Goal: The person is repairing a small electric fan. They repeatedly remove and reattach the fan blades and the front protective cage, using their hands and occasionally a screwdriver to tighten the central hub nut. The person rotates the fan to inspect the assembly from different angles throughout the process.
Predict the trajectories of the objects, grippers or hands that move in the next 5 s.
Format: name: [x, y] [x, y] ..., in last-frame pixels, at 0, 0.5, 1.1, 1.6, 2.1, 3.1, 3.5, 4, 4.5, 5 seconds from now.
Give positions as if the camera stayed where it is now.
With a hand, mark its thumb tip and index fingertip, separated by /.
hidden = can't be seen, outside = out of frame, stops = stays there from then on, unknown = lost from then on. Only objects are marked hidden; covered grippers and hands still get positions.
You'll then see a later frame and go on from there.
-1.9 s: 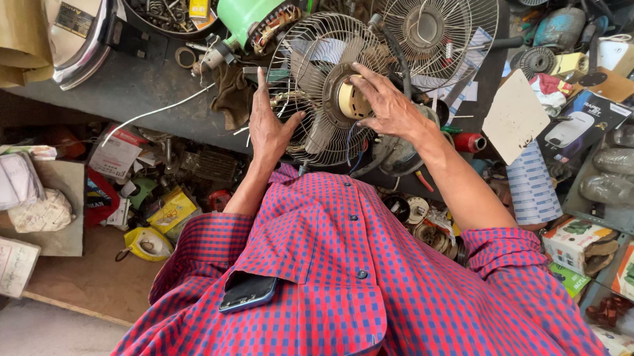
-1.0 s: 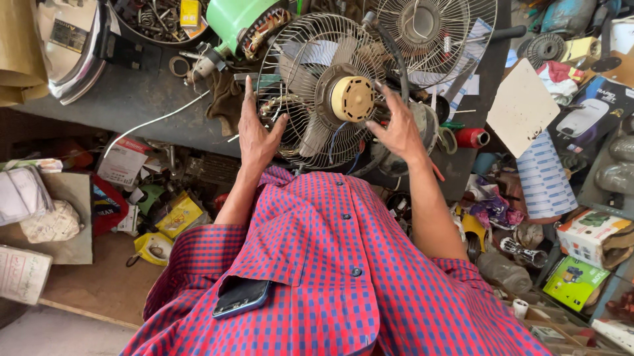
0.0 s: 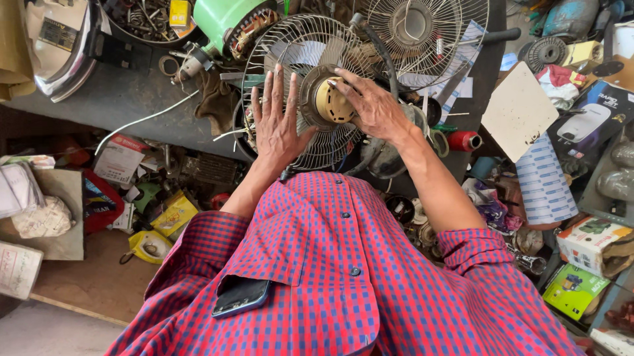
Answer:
small electric fan with wire cage and cream motor: [320, 94] [315, 86] [314, 89] [328, 87] [376, 89] [377, 99] [366, 98] [359, 95] stops
left hand: [317, 131]/[294, 76] [286, 112]/[225, 84] [286, 111]/[222, 83] [298, 113]/[233, 81] [358, 117]/[311, 81] [385, 144]/[342, 82] [363, 138]/[341, 95] [355, 128]/[319, 80] [346, 128]/[319, 75] [343, 131]/[318, 75]
right hand: [358, 112]/[335, 81] [329, 121]/[324, 71] [332, 120]/[332, 61] [345, 113]/[344, 56] [386, 110]/[392, 51] [373, 123]/[388, 72] [363, 132]/[388, 65] [360, 122]/[378, 64] [356, 123]/[370, 64] [360, 130]/[378, 57]

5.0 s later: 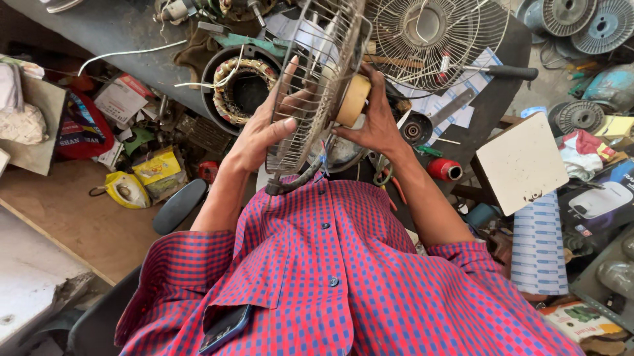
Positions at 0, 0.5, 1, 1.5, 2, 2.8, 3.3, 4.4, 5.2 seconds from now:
small electric fan with wire cage and cream motor: [327, 93] [326, 102] [313, 114] [316, 120] [322, 121] [324, 114] [324, 116] [319, 99] [331, 118]
left hand: [290, 125]/[291, 62] [317, 108]/[277, 49] [317, 125]/[320, 65] [319, 136]/[319, 65] [314, 147]/[325, 65] [315, 137]/[327, 61] [316, 138]/[313, 70] [318, 117]/[314, 46] [322, 143]/[323, 69]
right hand: [331, 132]/[365, 62] [338, 147]/[365, 83] [331, 160]/[350, 103] [330, 162]/[350, 108] [332, 163]/[353, 111] [335, 158]/[362, 100] [334, 159]/[360, 104] [343, 144]/[371, 75] [415, 160]/[423, 148]

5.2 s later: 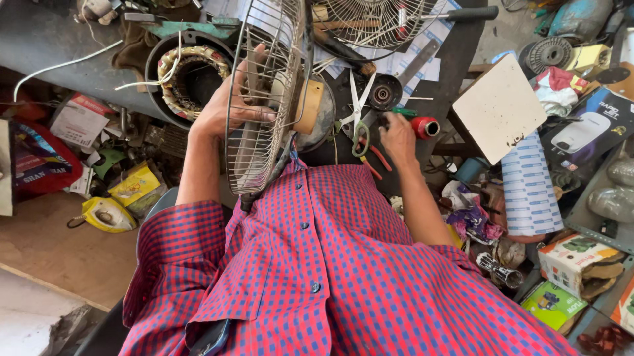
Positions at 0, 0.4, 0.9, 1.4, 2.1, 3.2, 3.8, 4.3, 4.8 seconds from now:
small electric fan with wire cage and cream motor: [280, 97] [276, 96] [279, 88] [269, 109] [243, 109] [251, 113] [268, 105] stops
small thin screwdriver: hidden hidden [396, 99] [391, 108] hidden [251, 104] [259, 99] [258, 98] [253, 101]
left hand: [276, 125]/[260, 46] [268, 119]/[251, 44] [241, 140]/[213, 98] [260, 156]/[232, 106] [249, 158]/[204, 105] [247, 150]/[199, 99] [262, 133]/[214, 95] [260, 130]/[211, 94] [251, 130]/[219, 100]
right hand: [382, 127]/[388, 114] [382, 126]/[385, 109] [386, 117]/[392, 92] [381, 110]/[384, 90] unknown

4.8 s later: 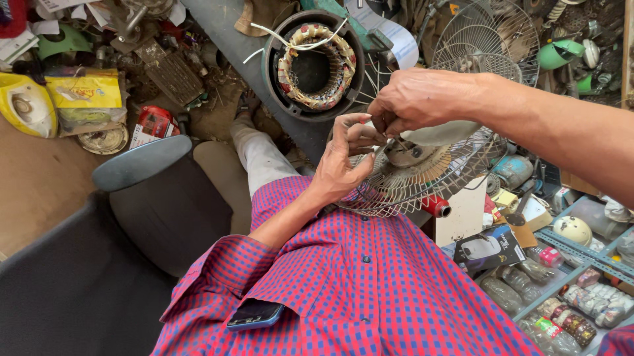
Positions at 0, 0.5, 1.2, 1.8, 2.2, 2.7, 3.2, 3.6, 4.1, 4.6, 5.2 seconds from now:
small thin screwdriver: [394, 135] [395, 142] [393, 136] [446, 176] [433, 176] [437, 168] [442, 169] [444, 161] [443, 159] [443, 160] [436, 158]
left hand: [374, 156]/[367, 116] [384, 152]/[371, 118] [391, 146]/[388, 100] [390, 133]/[404, 117] [389, 133]/[403, 92] [385, 130]/[397, 84] [379, 127]/[392, 84] [382, 128]/[395, 81] [389, 134]/[404, 83] [389, 132]/[402, 79] [384, 142]/[395, 81]
right hand: [392, 136]/[385, 128] [391, 127]/[396, 112] [395, 114]/[404, 91] [431, 186]/[451, 166] [404, 186]/[441, 152] [394, 179]/[429, 149] [394, 180]/[429, 147] [397, 181]/[432, 146] [397, 182]/[428, 145] [396, 182]/[428, 143] [387, 184]/[424, 141]

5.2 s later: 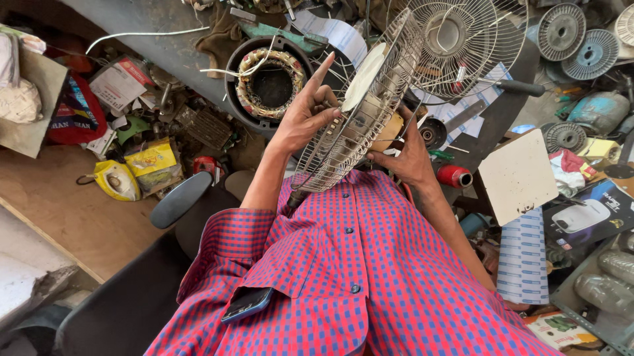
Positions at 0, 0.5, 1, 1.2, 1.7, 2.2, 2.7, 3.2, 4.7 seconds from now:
small electric fan with wire cage and cream motor: [366, 110] [362, 111] [348, 123] [355, 126] [356, 122] [358, 123] [361, 122] stops
small thin screwdriver: [411, 116] [434, 101] [325, 113] [333, 117] [326, 114] [326, 114] [327, 114] [337, 114] [333, 114]
left hand: [342, 115]/[330, 54] [338, 117]/[328, 55] [339, 119]/[304, 61] [343, 130]/[331, 94] [334, 132]/[335, 89] [336, 133]/[340, 102] [339, 140]/[345, 107] [332, 135]/[341, 87] [345, 123]/[344, 101]
right hand: [367, 157]/[395, 103] [415, 114]/[439, 72] [319, 108]/[310, 98] [327, 111]/[323, 104] [321, 110]/[315, 102] [321, 113]/[317, 102] [320, 112]/[320, 107] [331, 108]/[330, 103] [327, 111]/[321, 102]

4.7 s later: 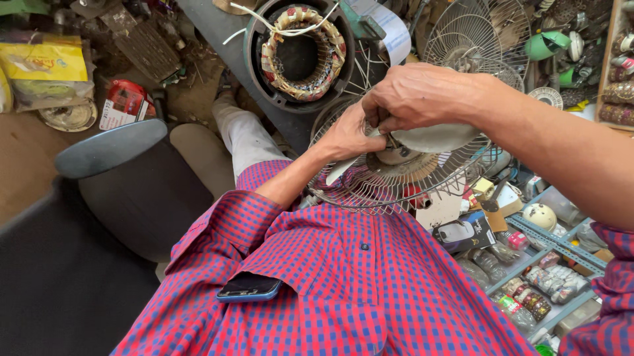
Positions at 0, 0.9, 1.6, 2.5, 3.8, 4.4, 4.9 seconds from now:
left hand: [382, 141]/[384, 117] [385, 159]/[385, 132] [387, 154]/[395, 114] [382, 158]/[394, 123] [380, 160]/[380, 135] [379, 159]/[376, 132] [379, 153]/[390, 124]

